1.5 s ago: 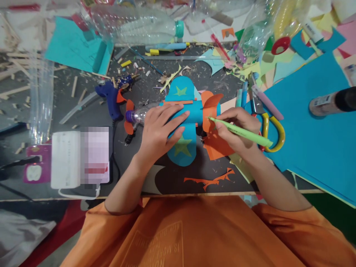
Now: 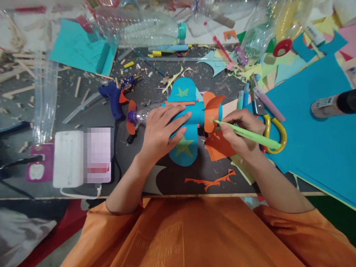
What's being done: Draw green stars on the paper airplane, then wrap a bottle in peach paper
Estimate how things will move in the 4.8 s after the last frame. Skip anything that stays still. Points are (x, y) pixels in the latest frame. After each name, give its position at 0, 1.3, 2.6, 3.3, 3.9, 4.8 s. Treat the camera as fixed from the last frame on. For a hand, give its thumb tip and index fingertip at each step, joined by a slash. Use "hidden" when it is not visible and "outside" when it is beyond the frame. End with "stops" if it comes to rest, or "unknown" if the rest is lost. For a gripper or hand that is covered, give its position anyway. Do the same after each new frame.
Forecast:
right hand: (220, 122)/(222, 127) (216, 126)/(215, 131) (218, 125)/(220, 130) (218, 126)/(221, 131) (217, 126)/(219, 128) (222, 126)/(223, 129)

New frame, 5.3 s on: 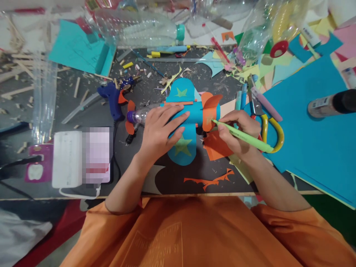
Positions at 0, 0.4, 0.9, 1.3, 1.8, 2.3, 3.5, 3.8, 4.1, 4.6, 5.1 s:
blue and orange bottle airplane: (187, 115) (188, 115) (188, 115) (188, 115) (187, 115) (188, 115) (187, 115) (186, 114) (184, 116) (186, 113) (196, 109)
green highlighter: (244, 136) (246, 135) (246, 135) (251, 138) (241, 138) (246, 139) (256, 135) (242, 123) (240, 122) (250, 119) hidden
left hand: (180, 126)/(189, 116) (180, 126)/(189, 116) (181, 126)/(189, 116) (181, 126)/(189, 116) (181, 125)/(188, 116) (181, 127)/(190, 116) (181, 127)/(189, 116) (180, 129)/(189, 113) (142, 111)/(150, 96) (160, 121)/(165, 108) (174, 131)/(175, 119)
right hand: (218, 123)/(219, 128) (220, 123)/(222, 125) (220, 121)/(222, 125) (222, 124)/(223, 129) (216, 127)/(217, 131) (218, 127)/(221, 132) (234, 118)/(228, 108) (222, 113)/(229, 102) (219, 113)/(228, 104) (228, 108)/(231, 102) unknown

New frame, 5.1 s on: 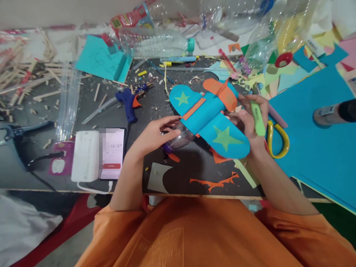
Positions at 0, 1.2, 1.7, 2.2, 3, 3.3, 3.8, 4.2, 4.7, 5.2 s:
blue and orange bottle airplane: (204, 113) (194, 102) (188, 93) (205, 95) (217, 89) (249, 45) outside (255, 7) stops
green highlighter: hidden (243, 131) (199, 143) (199, 143) (185, 141) (180, 137) (181, 135) (182, 135) (175, 131) (178, 131)
red and yellow scissors: (270, 133) (270, 133) (270, 133) (270, 133) (270, 133) (270, 133) (270, 133) (257, 128) (208, 127) (211, 125)
pink highlighter: (276, 116) (276, 116) (276, 116) (276, 116) (276, 116) (276, 116) (276, 116) (258, 104) (196, 111) (196, 111)
blue highlighter: (250, 104) (250, 104) (250, 104) (250, 104) (250, 104) (250, 104) (250, 104) (247, 110) (196, 112) (196, 112)
left hand: (183, 134)/(184, 122) (194, 128)/(160, 90) (184, 122)/(170, 90) unknown

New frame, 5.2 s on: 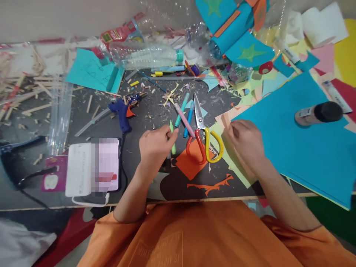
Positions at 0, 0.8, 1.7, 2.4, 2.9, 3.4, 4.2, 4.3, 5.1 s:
green highlighter: (172, 138) (174, 150) (174, 150) (174, 150) (174, 150) (174, 150) (173, 129) (173, 128) (194, 134)
red and yellow scissors: (202, 136) (202, 136) hidden (201, 137) (227, 132) (223, 111) stops
large peach paper sheet: (227, 117) (232, 119) (212, 130) (167, 88) (188, 103) (241, 144) (242, 155) stops
clear highlighter cap: hidden hidden hidden hidden hidden hidden (164, 155) (156, 150) (176, 122)
left hand: (173, 132)/(167, 142) (242, 125)/(230, 133) (172, 128)/(172, 133) (134, 119)/(136, 114) (146, 122)/(149, 123) (190, 141)/(197, 130) (163, 154)/(162, 158) (163, 148)/(161, 152) (182, 121)/(177, 119)
right hand: (230, 127)/(229, 135) (234, 125)/(238, 137) (241, 130)/(241, 116) (205, 144)/(194, 133) (230, 123)/(223, 123) unknown

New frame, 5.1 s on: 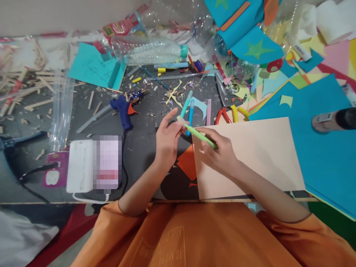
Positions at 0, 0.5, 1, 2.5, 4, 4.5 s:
green highlighter: (197, 133) (194, 135) (160, 109) stops
large peach paper sheet: (248, 156) (248, 156) (247, 158) (233, 138) (205, 137) (205, 139)
teal highlighter: (186, 105) (186, 105) (186, 104) (170, 104) stops
blue highlighter: (191, 114) (191, 114) (190, 119) (172, 108) stops
clear highlighter cap: (179, 120) (178, 128) hidden hidden hidden hidden
left hand: (184, 120)/(180, 117) (187, 126)/(176, 127) (182, 133)/(187, 118) (173, 147)/(178, 130) (176, 173)/(183, 156) (167, 162)/(172, 165)
right hand: (201, 140)/(193, 133) (195, 140)/(190, 136) (213, 131)/(209, 130) (202, 108)/(200, 114) (205, 171)/(198, 151) (217, 164)/(208, 165)

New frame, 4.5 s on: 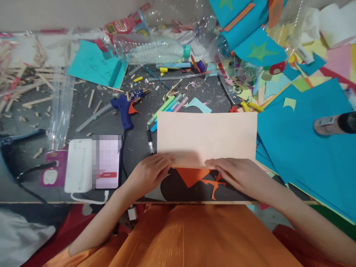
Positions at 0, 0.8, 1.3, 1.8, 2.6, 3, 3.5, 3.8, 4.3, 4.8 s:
left hand: (168, 163)/(173, 166) (188, 166)/(192, 148) (188, 166)/(192, 147) (190, 166)/(191, 147) (192, 166)/(191, 146) (192, 166)/(191, 146) (191, 166)/(191, 146) (189, 165)/(191, 145) (188, 167)/(200, 153) (195, 170)/(199, 156)
right hand: (219, 166)/(209, 166) (214, 150)/(204, 142) (209, 155)/(201, 147) (214, 151)/(212, 135) (204, 163)/(197, 152) (204, 163)/(197, 152) (203, 165)/(195, 156) (206, 166)/(196, 158) (237, 163)/(231, 158) (208, 167)/(201, 159)

